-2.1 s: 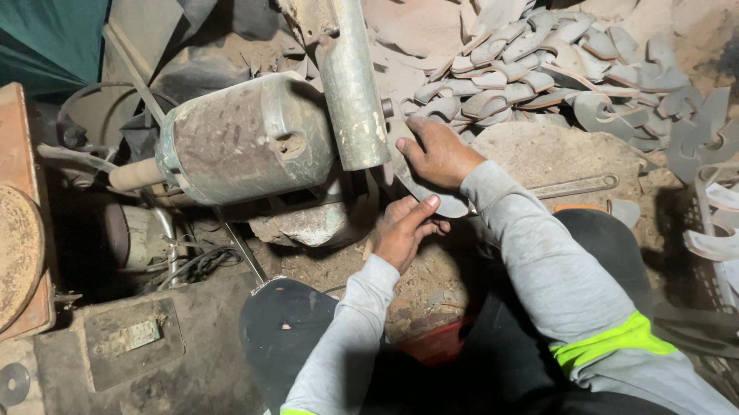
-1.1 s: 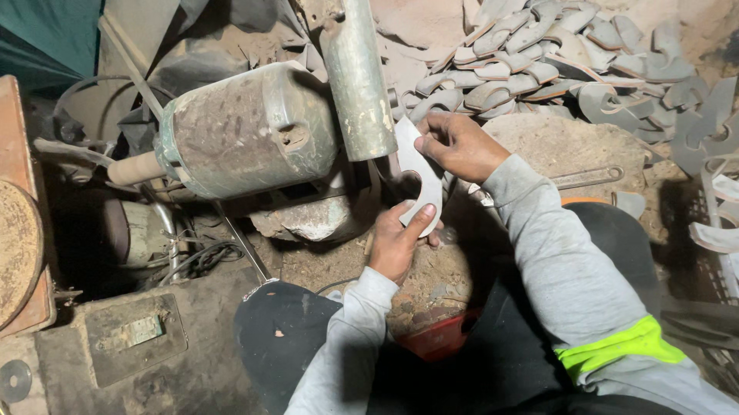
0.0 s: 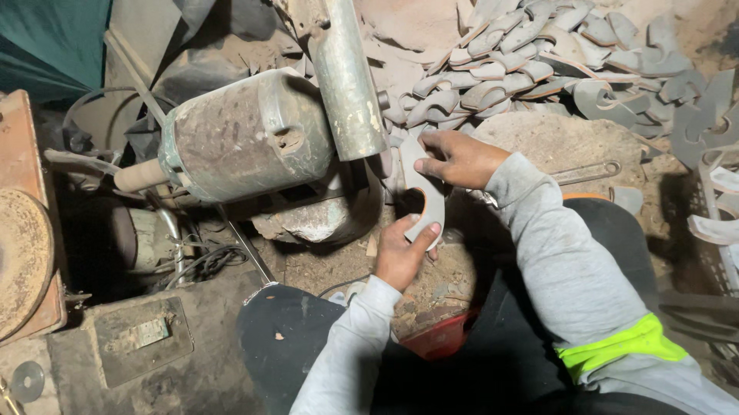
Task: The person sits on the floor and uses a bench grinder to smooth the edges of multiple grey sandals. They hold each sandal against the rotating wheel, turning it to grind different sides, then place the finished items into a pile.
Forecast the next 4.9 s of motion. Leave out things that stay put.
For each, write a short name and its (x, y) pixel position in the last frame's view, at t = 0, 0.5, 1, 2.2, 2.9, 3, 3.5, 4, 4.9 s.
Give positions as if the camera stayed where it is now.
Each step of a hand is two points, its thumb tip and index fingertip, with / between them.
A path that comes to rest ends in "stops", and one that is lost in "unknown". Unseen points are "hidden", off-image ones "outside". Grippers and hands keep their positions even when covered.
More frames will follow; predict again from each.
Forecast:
grey curved sandal piece with orange-striped edge: (428, 190) (417, 171) (428, 174) (421, 168) (436, 173) (432, 173) (431, 177) (433, 172) (415, 187)
left hand: (438, 226)/(440, 226) (418, 195)/(429, 197) (484, 203)/(489, 212) (417, 208)/(411, 196) (452, 215)/(452, 205) (476, 211)/(481, 207) (490, 201)/(495, 209) (485, 198)/(491, 198) (389, 191)/(415, 204)
right hand: (415, 166)/(418, 160) (399, 136)/(406, 134) (418, 159)/(421, 162) (427, 157)/(422, 147) (424, 154)/(424, 152) (418, 153)/(421, 154) (412, 155)/(418, 150) (412, 144)/(411, 134) (424, 197)/(414, 177)

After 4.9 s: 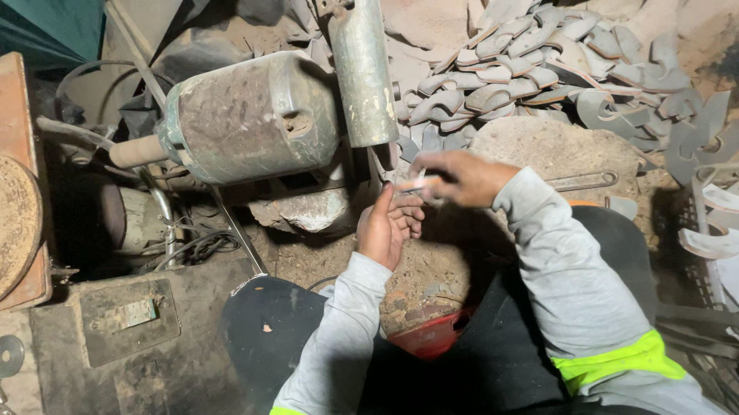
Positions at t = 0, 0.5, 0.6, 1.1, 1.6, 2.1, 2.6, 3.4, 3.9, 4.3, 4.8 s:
grey curved sandal piece with orange-striped edge: (416, 184) (433, 170) (432, 170) (431, 171) (442, 176) (424, 172) (478, 118) (412, 152) (409, 137) (408, 137) (433, 171)
left hand: (390, 186)/(415, 202) (462, 195)/(470, 200) (460, 193)/(468, 199) (462, 194)/(470, 200) (442, 212)/(427, 194) (473, 203)/(470, 195) (471, 149)/(483, 137) (437, 190)/(439, 189) (422, 172)/(419, 179) (424, 176)/(423, 183) (455, 209)/(451, 203)
right hand: (425, 195)/(415, 174) (419, 142)/(421, 136) (417, 138)/(420, 131) (414, 140)/(419, 129) (431, 147)/(442, 145) (427, 152)/(437, 155) (419, 143)/(426, 131) (414, 143)/(426, 133) (409, 123)/(420, 119) (408, 126)/(420, 122) (436, 158)/(436, 162)

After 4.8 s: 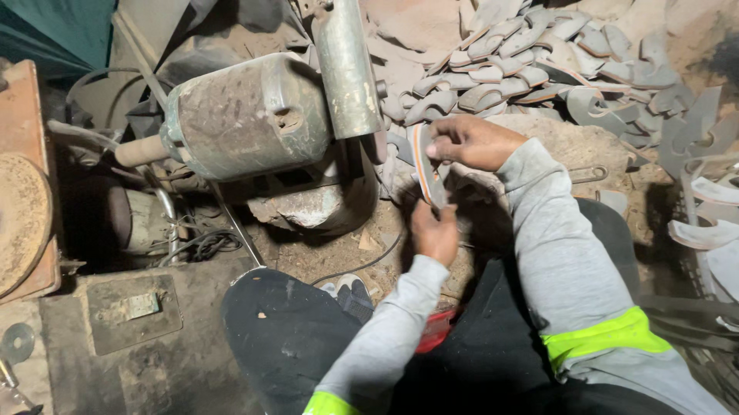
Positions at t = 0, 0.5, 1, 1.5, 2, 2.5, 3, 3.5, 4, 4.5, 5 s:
grey curved sandal piece with orange-striped edge: (426, 168) (413, 165) (412, 165) (404, 150) (401, 139) (415, 178) (425, 209) (422, 180) (412, 163) (411, 161) (439, 197)
left hand: (449, 206)/(445, 200) (424, 207)/(428, 198) (431, 198)/(431, 197) (428, 175)/(440, 176) (422, 164)/(427, 161) (415, 214)/(413, 211) (410, 216)/(405, 205) (437, 201)/(438, 191) (423, 174)/(428, 174) (421, 177)/(429, 179) (408, 210)/(405, 195)
right hand: (427, 155)/(428, 159) (422, 139)/(422, 151) (416, 144)/(418, 126) (402, 131)/(411, 105) (401, 119)/(411, 95) (433, 167)/(435, 139) (417, 196)/(426, 209) (420, 164)/(431, 156) (407, 139)/(412, 134) (405, 142)/(413, 132) (431, 185)/(442, 192)

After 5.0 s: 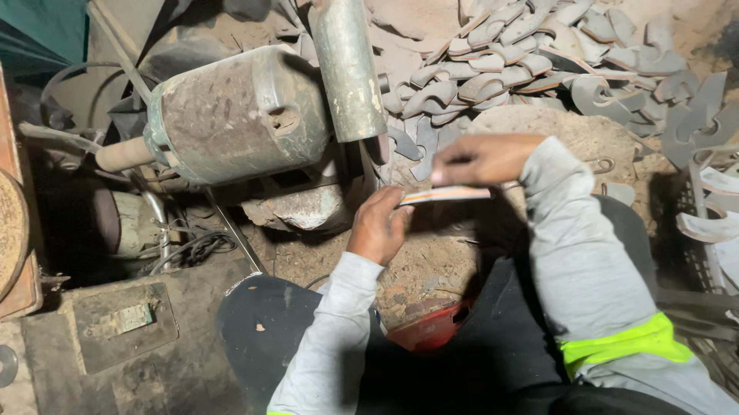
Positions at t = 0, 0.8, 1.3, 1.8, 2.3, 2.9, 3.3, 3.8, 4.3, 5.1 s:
grey curved sandal piece with orange-striped edge: (442, 194) (406, 131) (400, 124) (396, 123) (395, 123) (396, 159) (422, 178) (397, 157) (400, 152) (402, 136)
left hand: (409, 209)/(406, 193) (416, 175)/(408, 166) (406, 169)/(409, 168) (403, 166)/(404, 158) (402, 168)/(404, 160) (410, 201)/(407, 181) (419, 216)/(394, 189) (411, 196)/(404, 173) (413, 200)/(403, 172) (415, 185)/(404, 159)
right hand: (434, 181)/(445, 189) (408, 144)/(418, 132) (405, 146)/(411, 130) (400, 145)/(405, 128) (398, 146)/(404, 129) (404, 179)/(410, 165) (435, 195)/(420, 169) (401, 167)/(401, 144) (404, 171)/(407, 147) (411, 160)/(409, 136)

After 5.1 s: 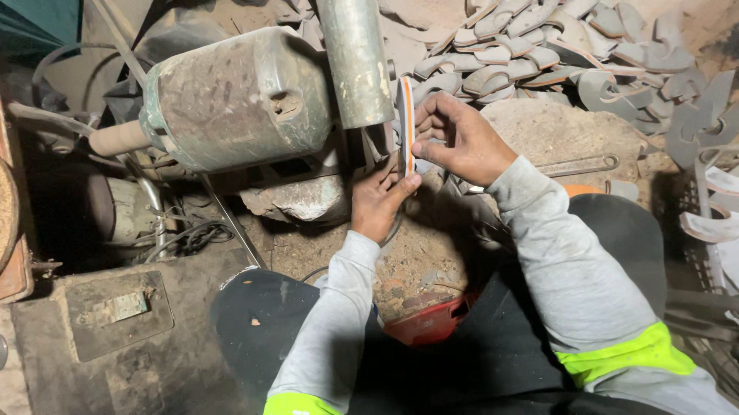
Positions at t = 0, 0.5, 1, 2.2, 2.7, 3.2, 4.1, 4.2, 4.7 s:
grey curved sandal piece with orange-striped edge: (406, 127) (401, 142) (419, 180) (407, 136) (411, 142) (409, 138) (406, 187) (412, 185) (404, 153)
left hand: (418, 178)/(407, 151) (411, 174)/(406, 154) (421, 215)/(397, 188) (411, 183)/(410, 162) (414, 186)/(409, 161) (412, 183)/(412, 161) (418, 216)/(414, 194) (418, 221)/(403, 194) (413, 188)/(408, 161)
right hand: (415, 152)/(414, 127) (407, 144)/(406, 120) (436, 196)/(415, 169) (408, 148)/(412, 125) (411, 150)/(410, 125) (409, 146)/(413, 121) (411, 185)/(410, 166) (413, 193)/(411, 174) (408, 151)/(412, 132)

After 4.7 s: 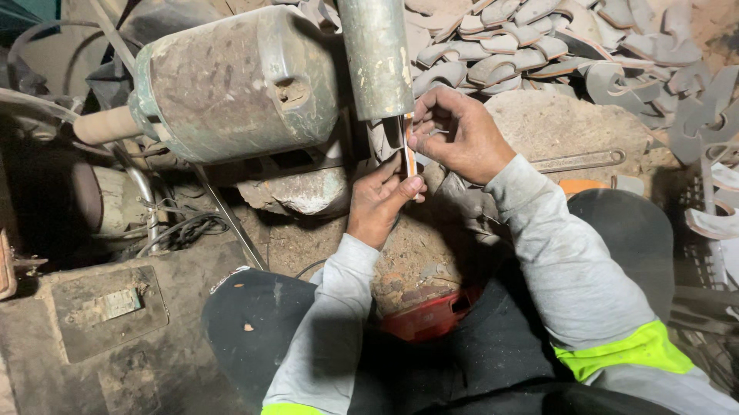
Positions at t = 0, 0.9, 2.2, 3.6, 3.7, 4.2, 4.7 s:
grey curved sandal piece with orange-striped edge: (409, 144) (408, 162) (410, 154) (407, 169) (406, 182) (371, 195) (170, 353)
left hand: (417, 181)/(412, 152) (415, 196)/(418, 175) (414, 182)/(416, 156) (418, 210)/(413, 181) (423, 225)/(397, 192) (362, 228)/(332, 201) (207, 350)/(179, 353)
right hand: (413, 143)/(418, 122) (412, 160)/(417, 142) (413, 143)/(419, 124) (408, 167)/(412, 152) (413, 186)/(408, 165) (434, 193)/(423, 174) (413, 169)/(421, 154)

